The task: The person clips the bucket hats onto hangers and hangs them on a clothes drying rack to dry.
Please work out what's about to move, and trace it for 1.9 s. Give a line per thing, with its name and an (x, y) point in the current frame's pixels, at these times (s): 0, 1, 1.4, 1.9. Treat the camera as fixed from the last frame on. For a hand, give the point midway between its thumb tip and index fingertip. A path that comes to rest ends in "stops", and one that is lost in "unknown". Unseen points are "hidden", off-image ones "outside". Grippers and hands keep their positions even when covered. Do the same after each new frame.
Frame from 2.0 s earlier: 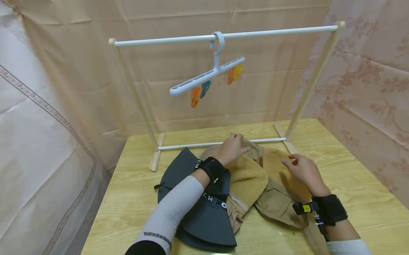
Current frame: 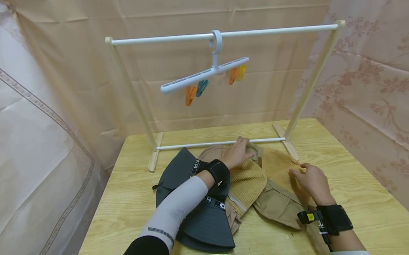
left hand: (253, 145) (258, 147) (261, 149) unknown
right hand: (296, 168) (301, 175) (301, 177) unknown

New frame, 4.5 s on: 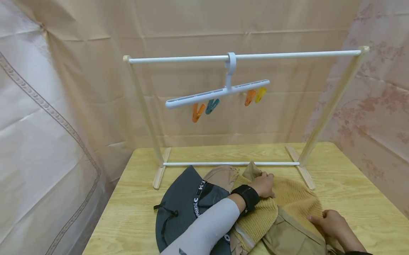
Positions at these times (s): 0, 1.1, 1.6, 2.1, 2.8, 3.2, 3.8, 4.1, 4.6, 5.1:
khaki bucket hat with yellow knit panel: hidden (291, 213) (292, 213) (292, 213) (295, 211) (295, 210) (296, 208) (297, 206) (296, 202) hidden

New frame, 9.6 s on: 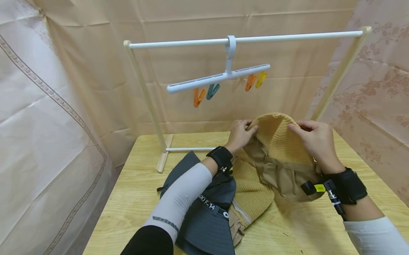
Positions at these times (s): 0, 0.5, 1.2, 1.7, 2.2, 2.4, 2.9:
khaki bucket hat with yellow knit panel: (281, 156) (279, 154) (278, 152) (277, 149) (274, 144) (273, 144) hidden
left hand: (256, 124) (253, 123) (252, 123) (250, 120) (250, 112) (249, 109) unknown
right hand: (291, 124) (288, 122) (284, 121) (283, 116) (281, 111) (282, 110) unknown

